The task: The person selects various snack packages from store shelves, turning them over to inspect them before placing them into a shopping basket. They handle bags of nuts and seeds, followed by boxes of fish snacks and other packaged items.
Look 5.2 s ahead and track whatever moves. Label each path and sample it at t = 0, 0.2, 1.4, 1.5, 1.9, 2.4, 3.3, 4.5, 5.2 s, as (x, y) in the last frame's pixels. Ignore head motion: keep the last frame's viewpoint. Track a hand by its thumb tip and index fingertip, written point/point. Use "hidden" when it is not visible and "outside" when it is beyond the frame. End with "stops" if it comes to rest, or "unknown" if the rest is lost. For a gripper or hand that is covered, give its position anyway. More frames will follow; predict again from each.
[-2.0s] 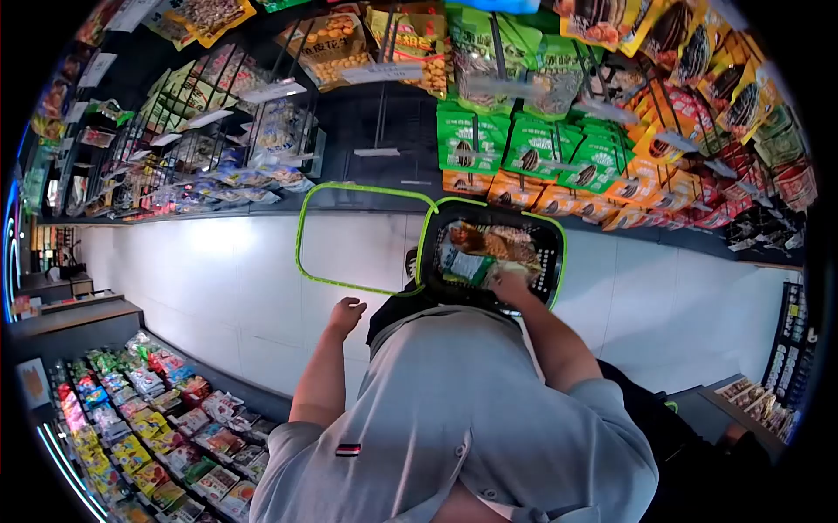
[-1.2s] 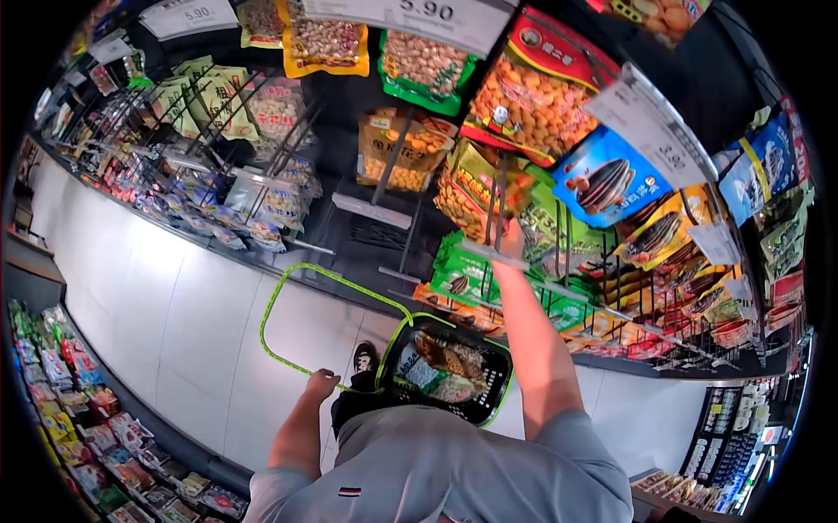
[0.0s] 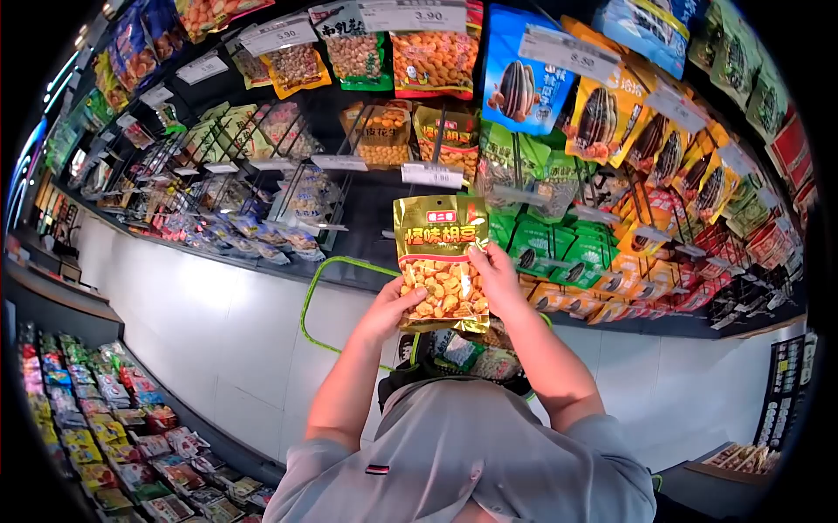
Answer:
gold bag of broad beans: (443, 263) (442, 276) (515, 377) (518, 382) (509, 347) stops
red bag of spicy peanuts: (436, 52) (436, 52) (436, 52) (436, 52) (436, 52) (436, 52) (436, 48) (446, 227) (496, 332)
left hand: (424, 290)/(430, 277) (440, 311)/(441, 299) (402, 403)/(390, 396) (381, 417)/(369, 410) (393, 402)/(382, 397) (381, 401)/(373, 398) (354, 365)/(352, 368) (405, 295)/(438, 277) (489, 372)/(481, 352)
right hand: (473, 247)/(467, 250) (492, 281)/(491, 276) (524, 381)/(522, 374) (521, 389)/(518, 383) (525, 380)/(525, 381) (523, 380)/(521, 380) (450, 74)/(478, 63) (502, 229)/(482, 225) (491, 359)/(483, 355)

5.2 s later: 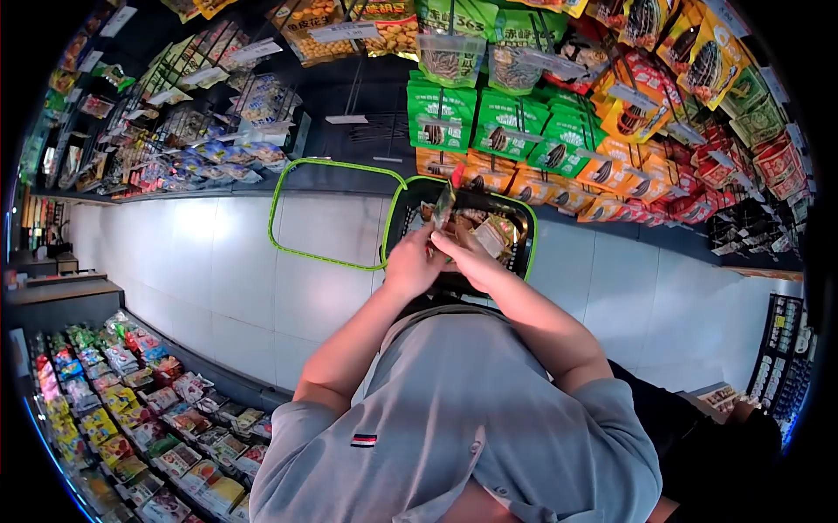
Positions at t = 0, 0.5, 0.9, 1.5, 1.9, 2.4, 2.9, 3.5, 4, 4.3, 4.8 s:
red bag of spicy peanuts: (445, 204) (493, 275) (445, 242) hidden hidden hidden hidden hidden hidden hidden hidden
blue bag of sunflower seeds: outside outside outside outside outside outside outside outside (427, 126) (431, 161) (480, 211)
left hand: (442, 254)/(432, 230) (369, 299)/(363, 297) (336, 348)/(328, 348) (340, 299)/(335, 297) (325, 263)/(323, 263) (306, 273)/(302, 280) (322, 296)/(322, 297) (352, 285)/(352, 285) (409, 205)/(422, 177) (443, 218)/(437, 203) (471, 275)/(472, 245)
right hand: (438, 234)/(434, 233) (483, 276)/(487, 282) (460, 261)/(465, 256) (497, 303)/(499, 311) (465, 272)/(468, 273) (427, 8)/outside outside outside (495, 118)/(472, 130) (497, 189)/(504, 174) (495, 226)/(484, 218)

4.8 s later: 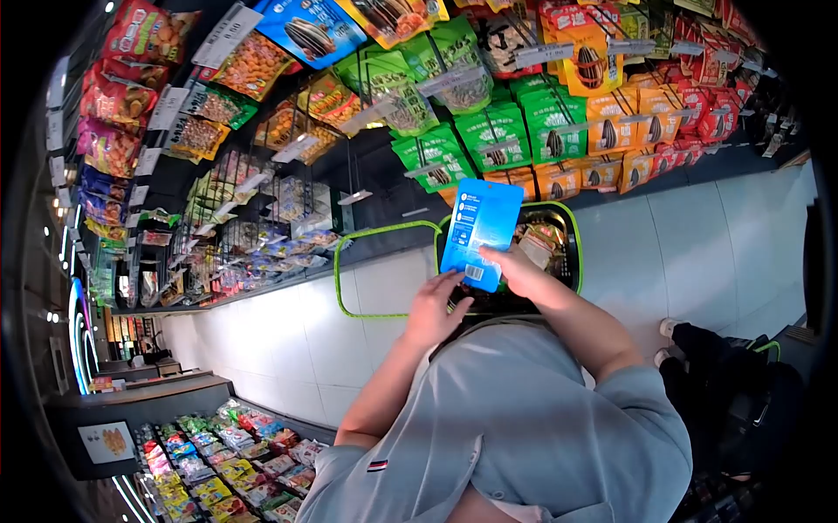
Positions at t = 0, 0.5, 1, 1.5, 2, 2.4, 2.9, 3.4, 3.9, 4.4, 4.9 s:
blue bag of sunflower seeds: (481, 235) (569, 283) (513, 251) (493, 242) stops
yellow bag of sunflower seeds: (393, 16) (393, 16) (393, 16) (393, 16) (393, 16) outside outside (376, 19) (439, 162) (445, 192) (494, 251)
left hand: (467, 301)/(460, 275) (406, 399)/(401, 401) (406, 388)/(400, 386) (404, 367)/(397, 364) (399, 319)/(396, 316) (402, 348)/(402, 346) (393, 324)/(395, 324) (402, 242)/(413, 229) (443, 233)/(454, 219) (446, 248)/(451, 242) (491, 315)/(481, 280)
right hand: (481, 249)/(474, 243) (560, 287)/(561, 294) (515, 245)/(516, 250) (547, 288)/(549, 292) (469, 160)/(471, 158) (399, 5)/outside (385, 10)/(400, 1) (388, 22)/(400, 13) (456, 196)/(457, 170) (499, 236)/(512, 209) (499, 267)/(487, 263)

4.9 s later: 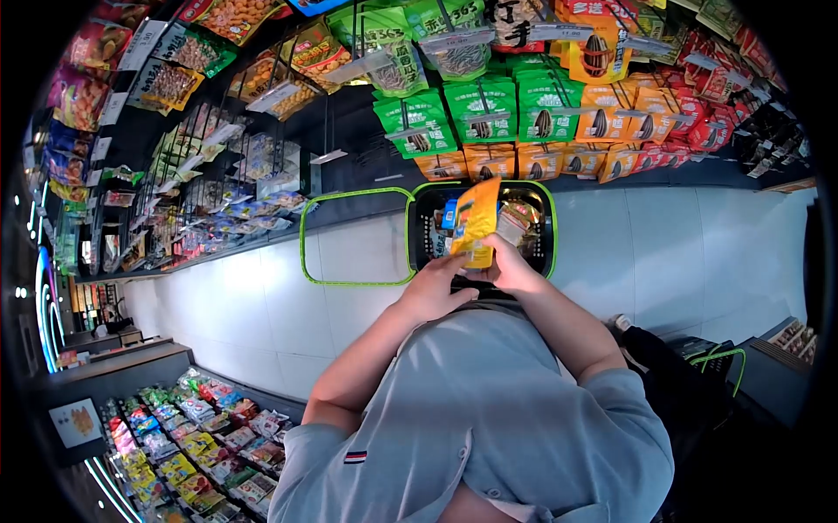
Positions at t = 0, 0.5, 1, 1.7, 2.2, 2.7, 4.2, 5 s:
yellow bag of sunflower seeds: (475, 224) (514, 257) (500, 262) (500, 262) (500, 262) (500, 262) (500, 262) hidden
green windowed bag of sunflower seeds: (453, 39) (453, 39) (453, 39) (453, 39) (453, 39) (442, 37) (470, 110) (446, 224)
left hand: (472, 291)/(463, 253) (384, 320)/(377, 313) (366, 329)/(360, 324) (378, 330)/(372, 326) (366, 317)/(362, 315) (347, 303)/(346, 304) (404, 283)/(402, 283) (434, 261)/(438, 246)
right hand: (482, 241)/(468, 236) (502, 262)/(499, 257) (504, 268)/(503, 271) (519, 275)/(517, 278) (462, 173)/(465, 170) (450, 42)/(459, 42) (494, 63)/(490, 65) (477, 184)/(471, 183)

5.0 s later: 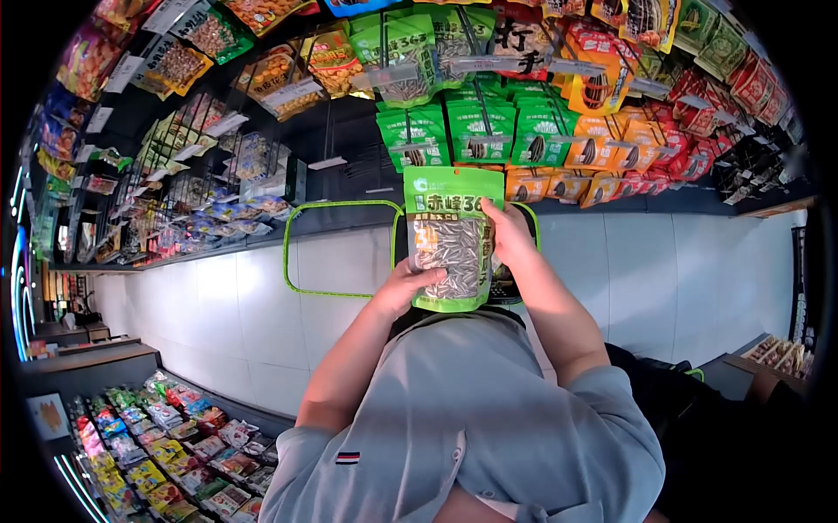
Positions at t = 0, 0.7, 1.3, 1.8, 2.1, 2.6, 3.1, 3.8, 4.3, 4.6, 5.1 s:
green windowed bag of sunflower seeds: (452, 238) (470, 253) (488, 267) (448, 272) stops
black shopping basket with green handle: (469, 254) (469, 254) (469, 254) (469, 254) (469, 254) (469, 254) (469, 254) (469, 254) (469, 254) (469, 254) (557, 248)
left hand: (442, 273)/(443, 259) (456, 297)/(454, 273) (351, 373)/(342, 372) (353, 364)/(345, 360) (352, 350)/(345, 346) (313, 310)/(304, 305) (297, 277)/(284, 278) (299, 296)/(299, 301) (338, 319)/(340, 322) (368, 315)/(368, 315) (382, 291)/(382, 290)
right hand: (484, 202)/(477, 201) (470, 258)/(459, 259) (484, 265)/(485, 271) (469, 272)/(470, 275) (494, 293)/(495, 298) (469, 289)/(473, 292) (436, 319)/(446, 321) (422, 318)/(429, 319) (494, 342)/(497, 342) (516, 346)/(517, 346) (543, 324)/(545, 324)

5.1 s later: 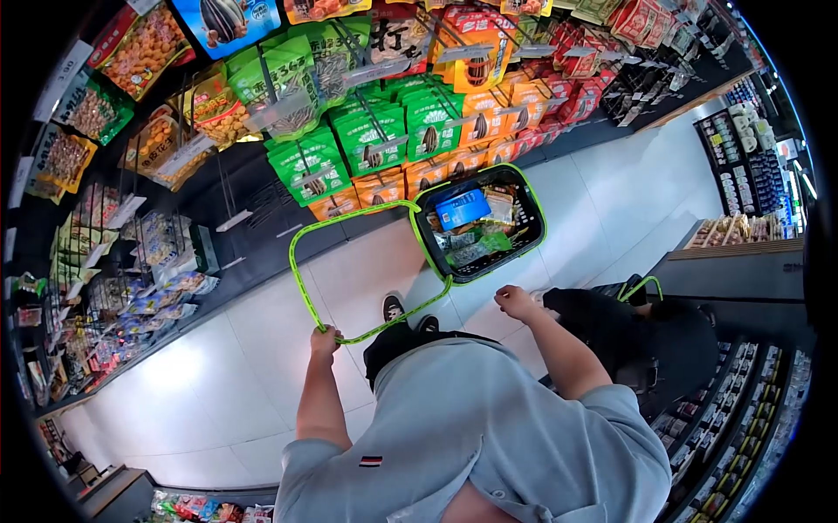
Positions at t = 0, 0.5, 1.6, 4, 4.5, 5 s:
black shopping basket with green handle: (478, 224) (487, 218) (530, 199) stops
left hand: (333, 328)/(332, 327) (334, 321)/(329, 317) (395, 293)/(388, 293) unknown
right hand: (496, 298)/(498, 296) (528, 259)/(529, 258) (541, 42)/(529, 36) unknown

